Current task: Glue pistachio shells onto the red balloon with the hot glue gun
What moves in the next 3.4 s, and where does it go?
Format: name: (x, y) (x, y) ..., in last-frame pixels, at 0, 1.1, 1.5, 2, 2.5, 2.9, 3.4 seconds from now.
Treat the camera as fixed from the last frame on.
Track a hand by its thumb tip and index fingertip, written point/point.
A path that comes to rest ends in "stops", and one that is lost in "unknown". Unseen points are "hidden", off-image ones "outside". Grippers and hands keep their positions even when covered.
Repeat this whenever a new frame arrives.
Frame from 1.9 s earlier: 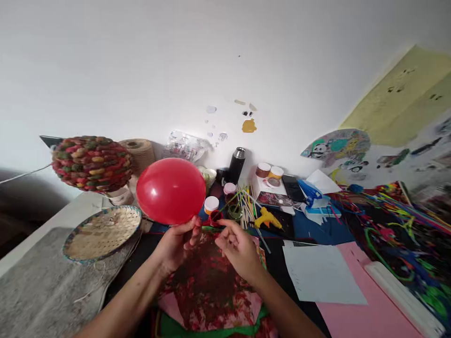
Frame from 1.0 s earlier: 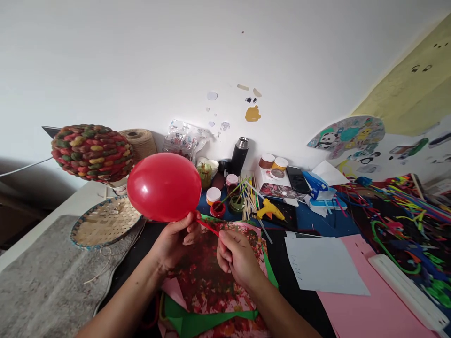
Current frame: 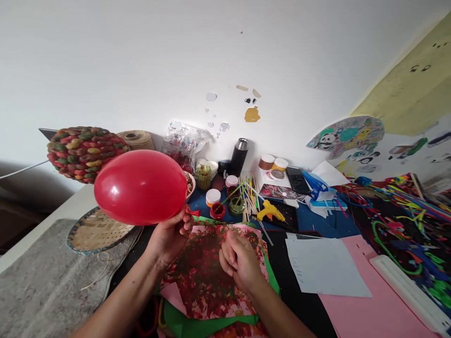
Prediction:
red balloon: (141, 187) (176, 190) (122, 189) (152, 193) (158, 197) (157, 203) (157, 209)
left hand: (191, 210)/(183, 212) (180, 197)/(186, 194) (196, 206)/(185, 208) (202, 209)/(195, 214) (205, 213)/(200, 224) (205, 215)/(203, 224) (203, 220)/(201, 230)
right hand: (229, 228)/(233, 261) (176, 263)/(175, 251) (183, 239)/(196, 250) (204, 221)/(201, 216) (206, 218)/(200, 215) (205, 216)/(202, 225) (209, 215)/(207, 226)

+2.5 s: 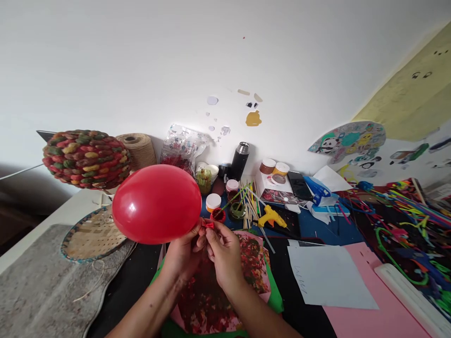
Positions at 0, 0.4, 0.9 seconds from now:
red balloon: (157, 204) (157, 210) (157, 216)
right hand: (207, 226)/(201, 222) (206, 223)/(202, 232) (210, 223)/(207, 233)

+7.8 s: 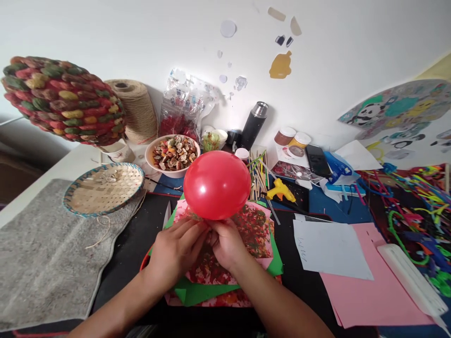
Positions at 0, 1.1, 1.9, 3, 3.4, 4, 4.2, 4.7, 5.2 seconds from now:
red balloon: (217, 185) (215, 191) (200, 188) (182, 183) (192, 175) (202, 184) (200, 188) (202, 190) (196, 185)
left hand: (203, 227)/(206, 231) (197, 223)/(202, 224) (198, 221)/(199, 221) (198, 217)/(189, 227) (195, 212)/(187, 222) (198, 224)/(197, 225) (196, 229)/(195, 228) (194, 226)/(199, 226) (199, 225)/(189, 234)
right hand: (202, 220)/(208, 220) (204, 226)/(207, 218) (199, 225)/(199, 225) (185, 244)/(179, 208) (193, 238)/(188, 211) (202, 236)/(190, 220) (197, 244)/(183, 229) (187, 254)/(180, 230) (202, 242)/(187, 224)

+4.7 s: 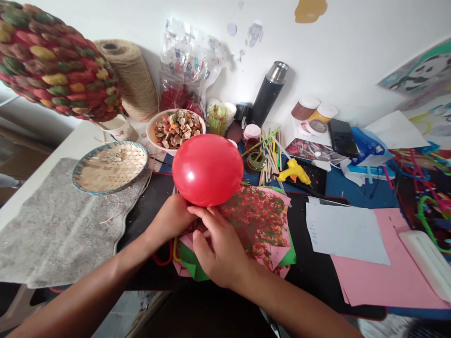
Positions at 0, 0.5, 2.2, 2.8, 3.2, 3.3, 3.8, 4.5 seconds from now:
red balloon: (208, 170) (201, 164) (205, 156) (207, 151) (212, 147) (212, 146) (212, 146) (187, 154)
left hand: (201, 206)/(206, 206) (205, 205)/(196, 214) (215, 206)/(204, 212) (217, 202)/(210, 208) (220, 196)/(211, 204) (222, 193)/(212, 201) (209, 197)/(203, 201) unknown
right hand: (194, 233)/(186, 210) (209, 222)/(193, 205) (210, 200)/(222, 204) (207, 201)/(219, 201) (208, 199)/(217, 196) (206, 197)/(215, 195) (202, 199)/(208, 200) (206, 194)/(213, 204)

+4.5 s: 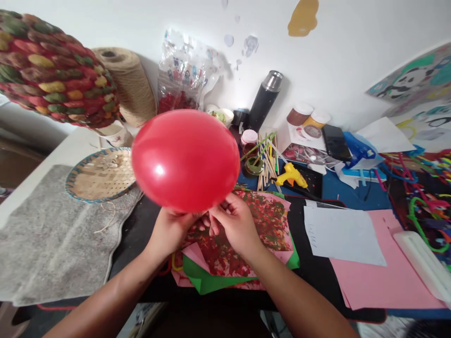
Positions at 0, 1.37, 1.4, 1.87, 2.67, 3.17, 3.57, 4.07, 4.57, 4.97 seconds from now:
red balloon: (186, 161) (148, 148) (149, 149) (171, 159) (127, 152) (112, 143) (146, 156) (120, 155) (131, 169) (132, 177)
right hand: (206, 200)/(212, 210) (217, 203)/(214, 205) (217, 202)/(213, 202) (207, 200)/(209, 202) (197, 217)/(209, 236) (219, 220)/(222, 237) (224, 211)/(224, 226) (226, 207)/(218, 209) (215, 202)/(210, 197) (219, 198)/(213, 205)

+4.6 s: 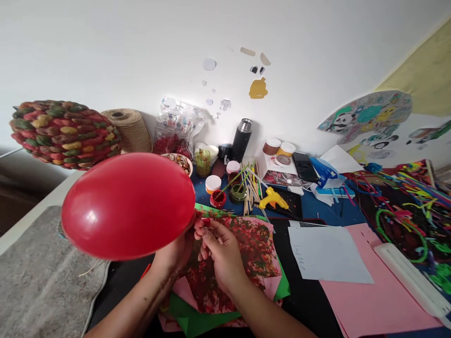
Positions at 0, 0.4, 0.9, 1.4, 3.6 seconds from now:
red balloon: (128, 206) (129, 212) (133, 217) (140, 214) (200, 231)
left hand: (199, 213)/(193, 218) (205, 221)/(197, 221) (204, 221)/(198, 227) (203, 220)/(198, 228) (183, 213)/(189, 213)
right hand: (200, 229)/(198, 225) (204, 226)/(200, 233) (205, 224)/(201, 230) (211, 223)/(204, 225) (206, 230)/(209, 242)

